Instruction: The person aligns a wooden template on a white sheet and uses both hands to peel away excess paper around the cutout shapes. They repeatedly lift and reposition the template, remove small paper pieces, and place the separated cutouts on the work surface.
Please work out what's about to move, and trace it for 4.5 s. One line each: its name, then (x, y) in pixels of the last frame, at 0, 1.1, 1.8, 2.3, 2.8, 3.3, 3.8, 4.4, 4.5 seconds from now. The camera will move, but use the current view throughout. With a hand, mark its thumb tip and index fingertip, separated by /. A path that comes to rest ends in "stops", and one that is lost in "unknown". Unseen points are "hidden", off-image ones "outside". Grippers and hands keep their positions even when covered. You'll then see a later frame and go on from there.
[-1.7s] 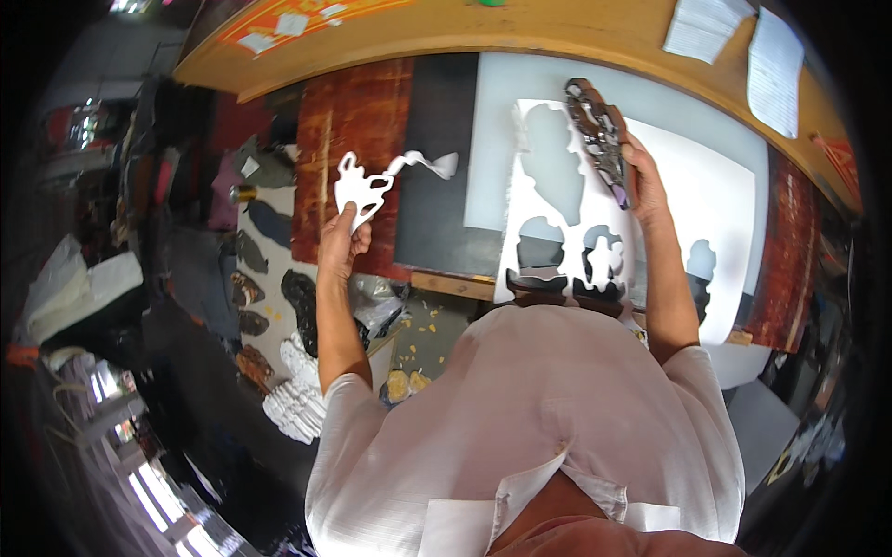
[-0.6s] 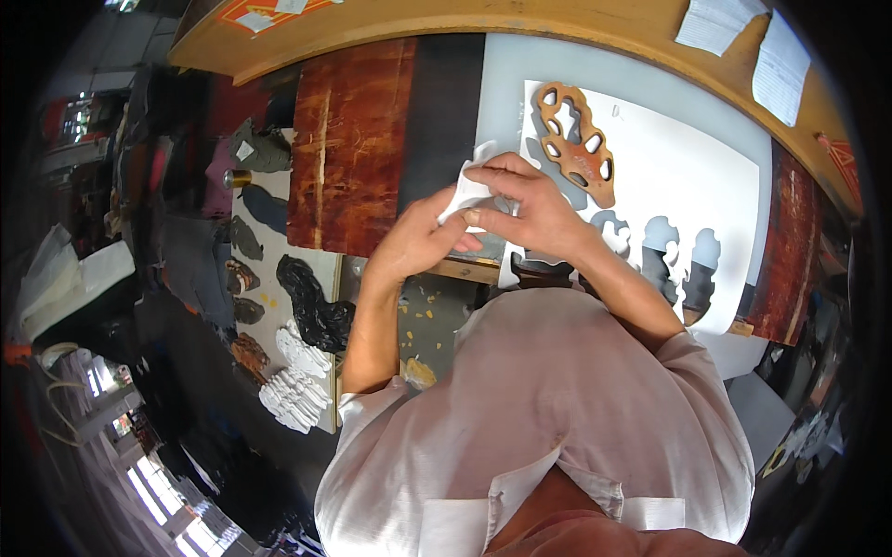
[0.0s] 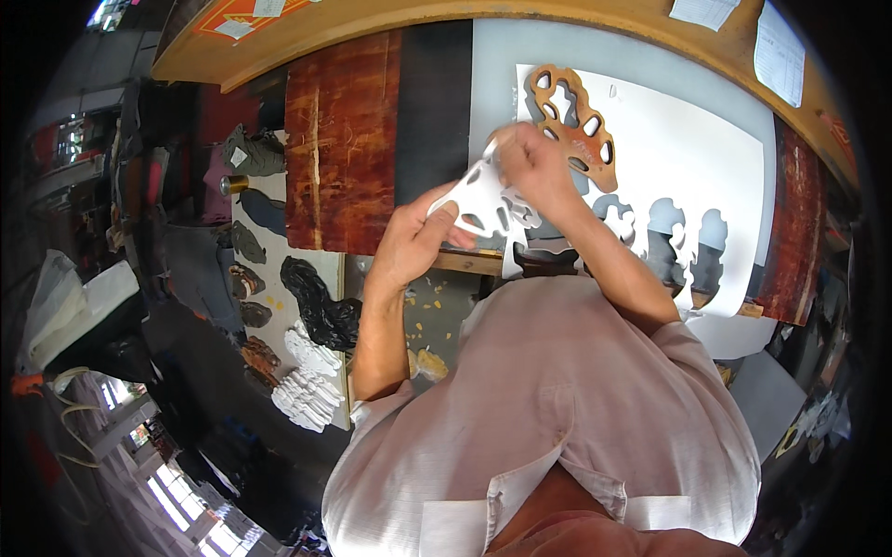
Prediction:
wooden cutting template: (574, 127) (574, 127) (574, 127) (574, 127) (574, 127) (574, 127) (570, 109) (700, 137) (705, 144)
white openwork cutout: (482, 198) (538, 174) (567, 172) (538, 164) (400, 187) (331, 168) (371, 169) stops
left hand: (447, 210)/(462, 190) (480, 184)/(471, 156) (488, 158)/(482, 150) (523, 182)/(512, 168) (424, 157)/(479, 145) (332, 207)/(331, 190) (503, 187)/(505, 180) (632, 127)/(627, 89) (647, 182)/(649, 153)
right hand: (514, 127)/(508, 136) (583, 160)/(573, 147) (599, 157)/(586, 143) (550, 117)/(535, 107) (398, 106)/(375, 102) (351, 92)/(341, 82) (567, 144)/(579, 106) (692, 154)/(699, 133) (698, 164)/(705, 143)

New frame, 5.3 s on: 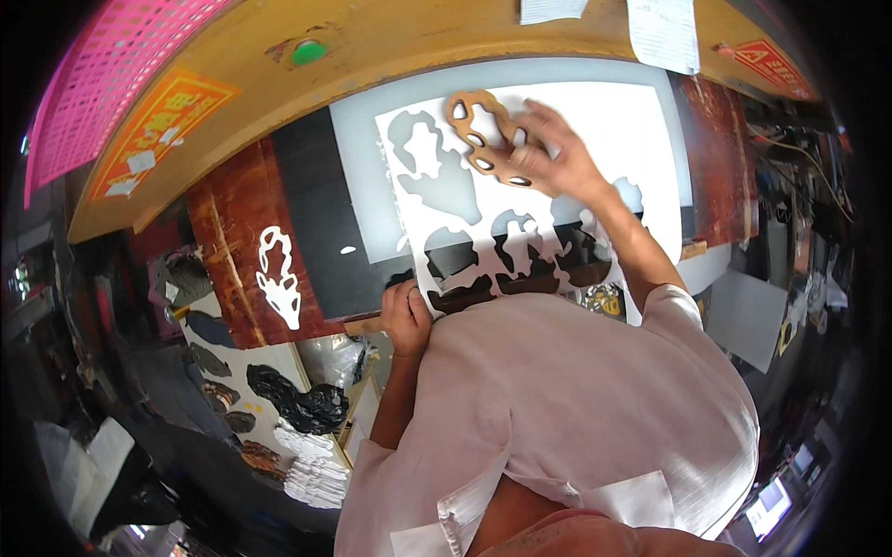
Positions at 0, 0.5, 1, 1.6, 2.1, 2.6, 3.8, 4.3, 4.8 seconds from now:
wooden cutting template: (496, 142) (530, 166) (530, 166) (530, 166) (530, 166) (499, 224) (572, 246) (573, 248) (573, 239)
large white sheet with holes: (530, 198) (529, 195) (541, 213) (549, 222) (536, 230) (560, 332) stops
pale gray cutting board: (509, 150) (518, 166) (542, 188) (537, 199) (522, 193) (530, 235) stops
red-brown sliding table with black mat: (481, 192) (493, 196) (522, 198) (519, 201) (496, 225) (499, 252) stops
left hand: (414, 289)/(414, 280) (410, 276)/(409, 269) (393, 251)/(390, 243) (378, 253)/(374, 244) (388, 268)/(389, 263) (509, 294)/(511, 300) (528, 291)/(514, 261) (553, 319)/(544, 292) (559, 309)/(548, 277)
right hand: (523, 159)/(520, 129) (586, 180)/(585, 168) (679, 207)/(689, 188) (594, 248)/(594, 244) (603, 252)/(606, 257) (511, 275)/(505, 238) (568, 283)/(573, 260) (571, 280)/(577, 257) (571, 276)/(578, 248)

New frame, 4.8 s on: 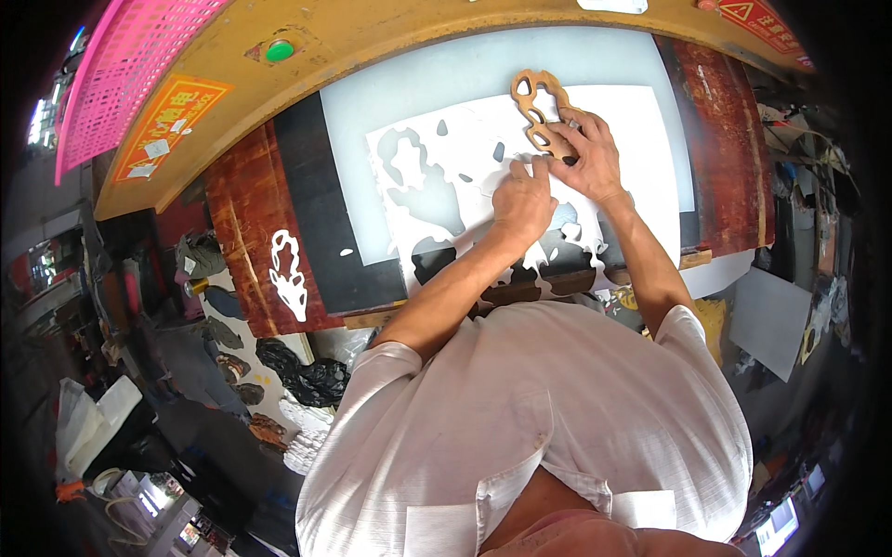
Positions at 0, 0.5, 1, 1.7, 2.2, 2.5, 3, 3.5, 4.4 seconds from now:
white openwork cutout: (481, 157) (481, 157) (476, 148) (472, 145) (492, 152) (362, 142) (357, 218) (432, 257) (454, 226)
left hand: (552, 204)/(532, 166) (544, 194)/(534, 159) (518, 180)/(506, 156) (502, 162)/(491, 147) (512, 206)/(520, 186) (335, 132)/(348, 134) (305, 190)/(321, 217) (411, 242)/(412, 216) (464, 244)/(477, 238)
right hand: (554, 159)/(554, 126) (555, 157)/(555, 126) (555, 155)/(553, 125) (552, 155)/(550, 124) (553, 154)/(549, 124) (554, 154)/(552, 125) (530, 143)/(534, 114) (455, 195)/(457, 154) (483, 233)/(481, 231)

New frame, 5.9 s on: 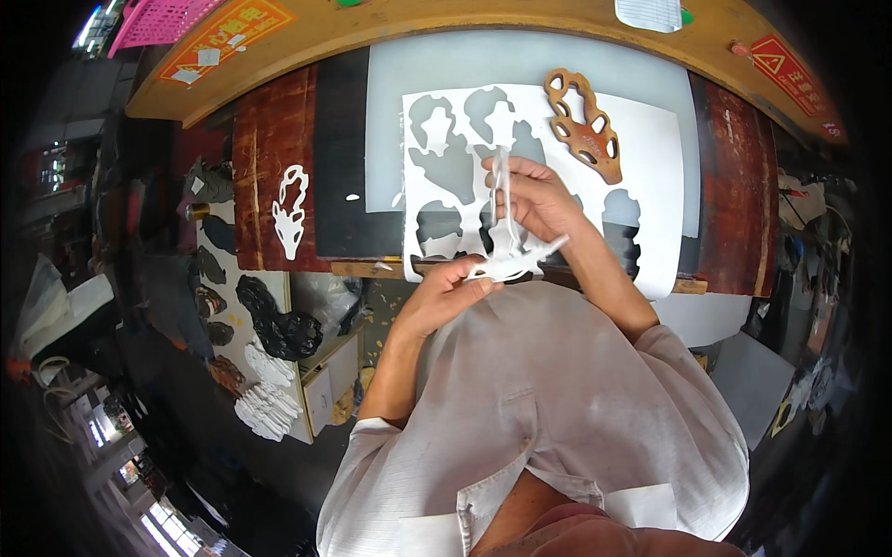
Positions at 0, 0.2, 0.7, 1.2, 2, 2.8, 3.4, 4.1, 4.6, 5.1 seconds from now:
wooden cutting template: (583, 127) (583, 127) (583, 127) (583, 127) (583, 127) (583, 127) (583, 127) (569, 139) (571, 151) (579, 149)
white openwork cutout: (509, 244) (507, 219) (479, 202) (480, 227) (462, 170) (288, 211) stops
left hand: (487, 280)/(498, 274) (472, 273)/(485, 271) (439, 209)/(452, 200) (463, 195)/(465, 199) (433, 211)/(447, 182) (281, 237)/(290, 229) (309, 239)/(281, 239) (485, 178)/(480, 156) stops
right hand: (504, 174)/(485, 163) (502, 168)/(474, 155) (471, 179)/(460, 158) (488, 194)/(485, 190) (504, 124)/(491, 123) (279, 163)/(283, 151) (533, 163)/(539, 143) (567, 178)/(564, 150) (623, 174)/(626, 151) (611, 198)/(613, 159)

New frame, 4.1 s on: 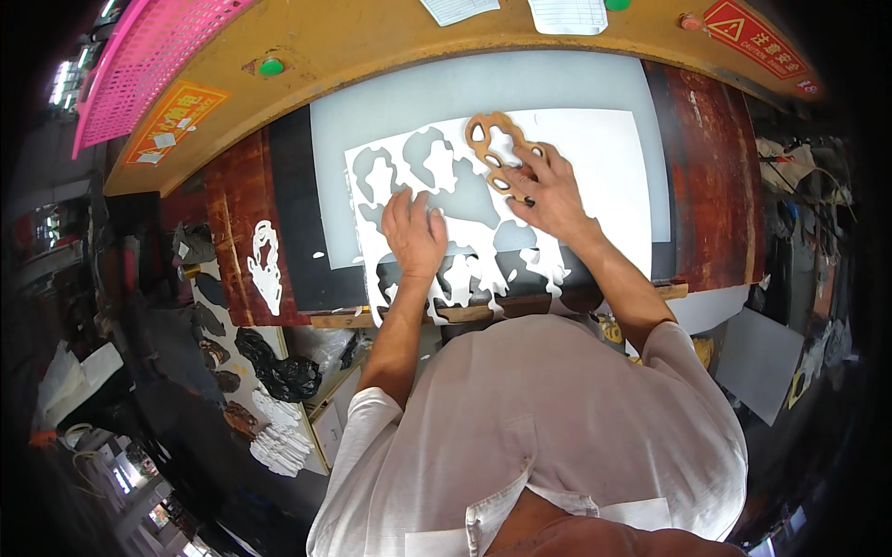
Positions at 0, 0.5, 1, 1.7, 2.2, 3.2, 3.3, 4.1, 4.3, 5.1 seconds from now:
wooden cutting template: (513, 157) (517, 169) (524, 167) (534, 183) (534, 183) (534, 183) (534, 183) (587, 241) (610, 230) (599, 226)
large white sheet with holes: (499, 216) (499, 216) (499, 216) (506, 224) (507, 245) (503, 236) (504, 237) (516, 288) stops
pale gray cutting board: (488, 150) (488, 150) (488, 150) (493, 173) (498, 196) (500, 195) (501, 195) (514, 231) stops
red-brown sliding table with black mat: (481, 188) (481, 188) (481, 188) (489, 201) (490, 199) (495, 216) (496, 217) (492, 253) stops
left hand: (434, 213)/(425, 193) (429, 218)/(421, 198) (430, 219)/(422, 197) (429, 214)/(421, 204) (469, 254)/(461, 253) (489, 277)/(476, 286) (495, 276)/(482, 285) (542, 319)/(530, 319) (559, 310)/(552, 284) (550, 309)/(545, 284)
right hand: (516, 200)/(507, 172) (576, 183)/(579, 157) (568, 211)/(563, 170) (621, 220)/(616, 207) (640, 227)/(682, 203) (609, 262)/(617, 245) (605, 259)/(618, 237) (598, 252)/(585, 221) (597, 257)/(611, 219) (588, 258)/(600, 231)

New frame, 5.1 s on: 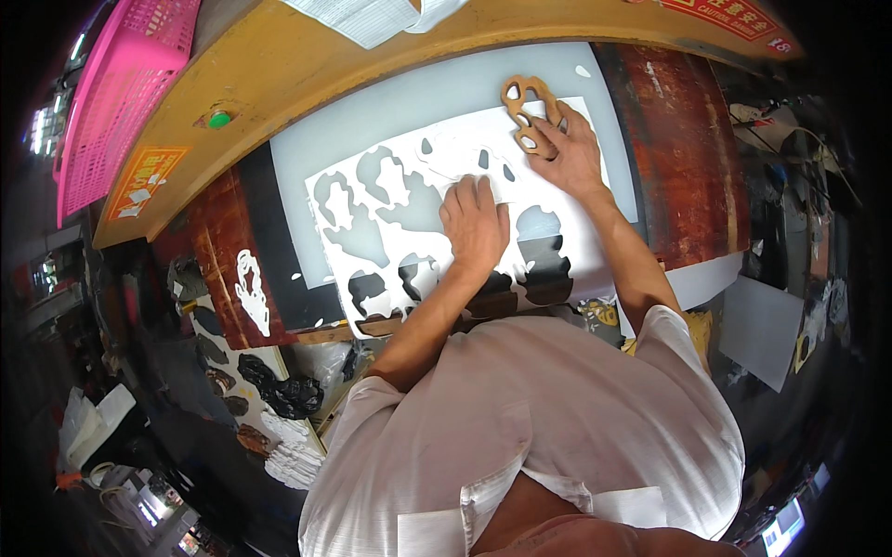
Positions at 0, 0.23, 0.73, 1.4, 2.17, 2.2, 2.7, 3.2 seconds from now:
wooden cutting template: (537, 117) (543, 114) (690, 186) (689, 157) stops
left hand: (508, 214)/(492, 182) (528, 253)/(537, 233) (514, 250)/(526, 233) (593, 188)/(591, 155) (616, 167)/(604, 133) (616, 167)/(605, 132) (605, 161)/(597, 130) (704, 212)/(707, 192)
right hand: (537, 153)/(538, 121) (543, 149)/(548, 117) (720, 190)/(697, 169) (711, 158)/(719, 143) (658, 324)/(657, 323) (646, 329)/(645, 328) (613, 331)/(611, 331) (701, 289)/(697, 290)

